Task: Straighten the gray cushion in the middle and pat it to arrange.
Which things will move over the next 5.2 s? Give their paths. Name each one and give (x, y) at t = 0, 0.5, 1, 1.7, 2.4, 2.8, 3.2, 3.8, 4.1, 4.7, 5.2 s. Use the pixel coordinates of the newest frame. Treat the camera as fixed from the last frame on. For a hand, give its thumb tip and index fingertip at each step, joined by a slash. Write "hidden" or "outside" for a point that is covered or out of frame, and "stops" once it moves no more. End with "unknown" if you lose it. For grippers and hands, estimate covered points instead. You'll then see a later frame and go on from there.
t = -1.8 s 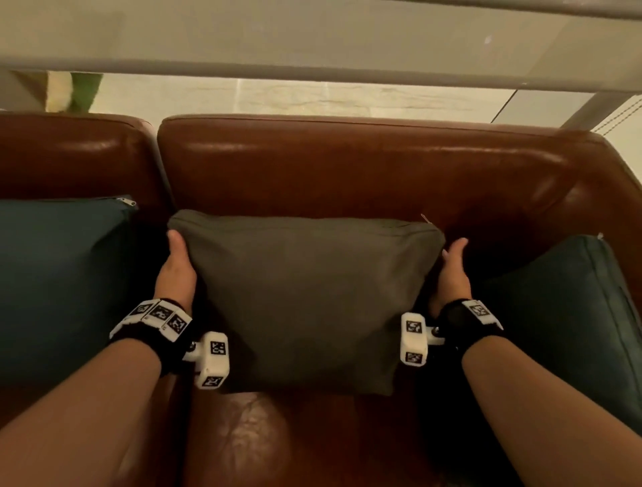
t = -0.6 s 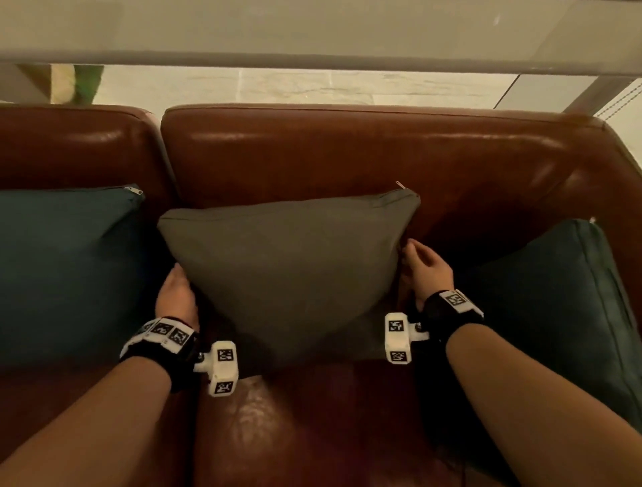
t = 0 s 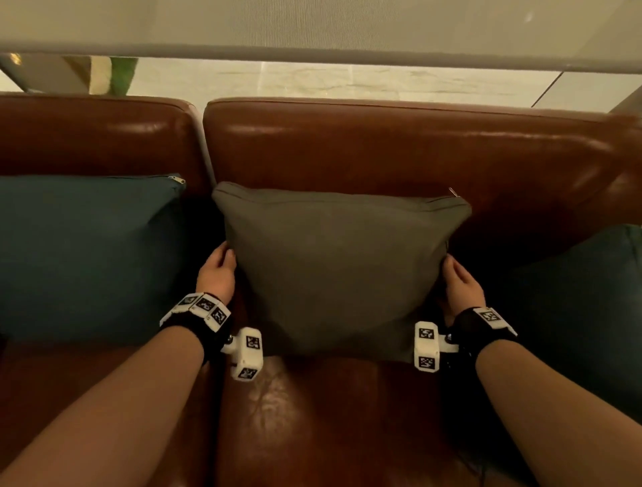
gray cushion: (339, 269) (332, 270) (330, 267) (335, 267) (335, 272) (336, 274) (337, 267) (334, 252) (334, 252) (341, 264) (342, 268)
left hand: (231, 248)/(231, 239) (241, 293)/(236, 278) (228, 291)/(224, 285) (311, 267)/(311, 227) (331, 215)/(329, 187) (233, 210)/(222, 195) (222, 190)/(212, 189) (283, 292)/(284, 260) (330, 342)/(330, 313) (304, 330)/(305, 295) (262, 279)/(254, 242)
right hand: (440, 254)/(442, 255) (431, 291)/(427, 285) (440, 287)/(440, 283) (396, 237)/(417, 200) (340, 207)/(341, 181) (430, 207)/(447, 191) (459, 198)/(470, 201) (383, 295)/(401, 268) (329, 337)/(336, 311) (372, 316)/(387, 284) (401, 267)/(422, 234)

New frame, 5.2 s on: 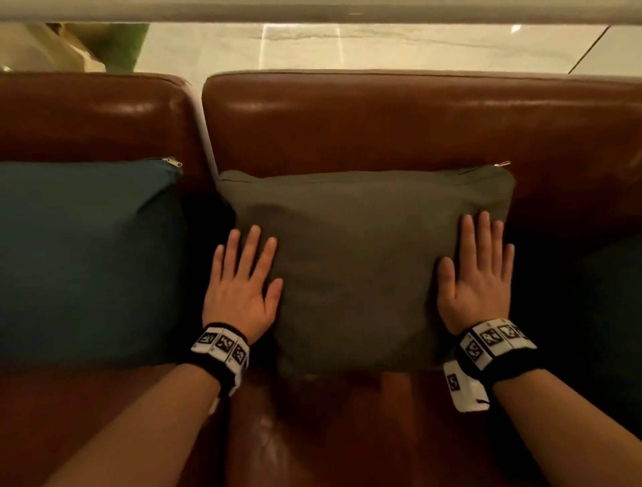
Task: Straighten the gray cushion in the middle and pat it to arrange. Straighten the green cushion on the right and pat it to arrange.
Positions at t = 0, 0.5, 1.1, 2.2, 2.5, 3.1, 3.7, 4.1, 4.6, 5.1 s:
gray cushion: (363, 266) (363, 266) (358, 270) (344, 260) stops
dark green cushion: (592, 346) (592, 346) (592, 346) (592, 346) (592, 346) (589, 372) (589, 385) (567, 372) (558, 374) (566, 377)
left hand: (275, 280)/(265, 235) (317, 291)/(310, 243) (308, 217)/(301, 179) (373, 183)/(384, 160) outside outside outside outside/(640, 182) (626, 243)/(616, 246) (636, 222)/(628, 223)
right hand: (444, 257)/(467, 218) (426, 281)/(438, 239) (446, 208)/(450, 176) (558, 241)/(548, 222) outside outside outside outside outside outside

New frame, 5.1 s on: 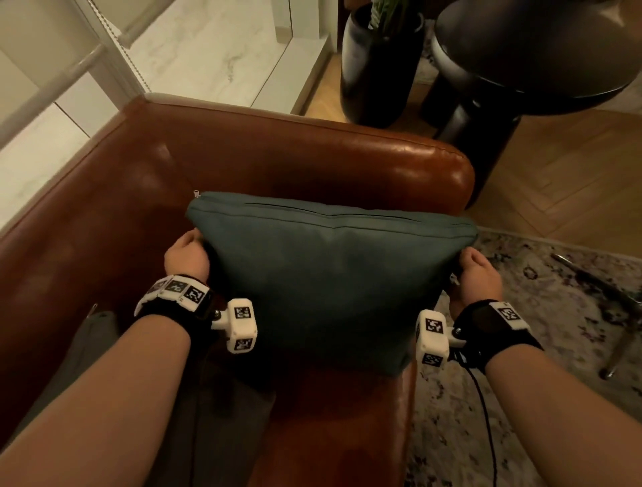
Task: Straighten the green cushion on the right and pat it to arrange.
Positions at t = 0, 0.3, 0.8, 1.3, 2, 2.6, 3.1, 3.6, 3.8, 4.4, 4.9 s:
left hand: (197, 233)/(203, 226) (190, 206)/(195, 226) (180, 204)/(187, 218) (169, 208)/(182, 225) (333, 263)/(337, 225) (322, 250)/(323, 215) (322, 224)/(326, 201) (268, 242)/(265, 203) (302, 290)/(295, 252) (263, 279)/(250, 246) (260, 278)/(251, 244)
right hand: (458, 249)/(456, 239) (479, 239)/(456, 235) (474, 234)/(467, 236) (465, 241)/(449, 247) (342, 273)/(348, 236) (334, 252)/(344, 213) (326, 226)/(330, 200) (347, 254)/(354, 218) (328, 294)/(330, 257) (326, 339)/(307, 313) (340, 363)/(310, 347)

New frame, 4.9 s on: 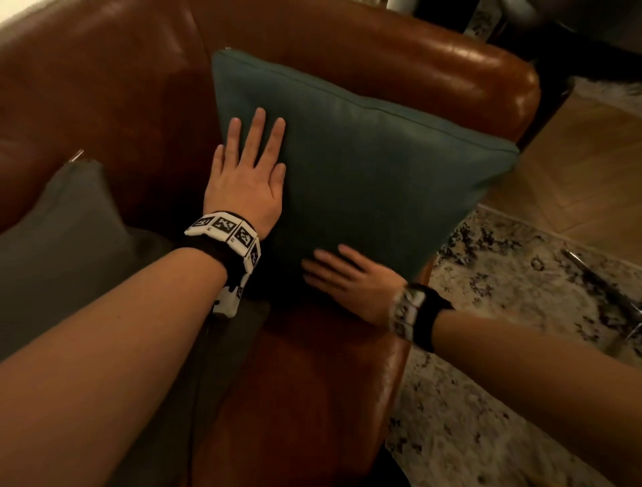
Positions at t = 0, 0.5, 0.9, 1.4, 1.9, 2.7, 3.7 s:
dark green cushion: (346, 181) (337, 196) (331, 189) (343, 184) (345, 169) (353, 186) (357, 164)
left hand: (280, 165)/(276, 121) (295, 196)/(264, 172) (270, 193)/(242, 176) (246, 146)/(225, 135) (324, 112)/(334, 78) (266, 67)/(257, 57) (377, 103)/(384, 82)
right hand: (346, 290)/(317, 266) (327, 154)/(313, 111) (324, 152)/(312, 111) (325, 150)/(312, 110) (315, 151)/(324, 113) (497, 156)/(511, 156) (398, 102)/(408, 76)

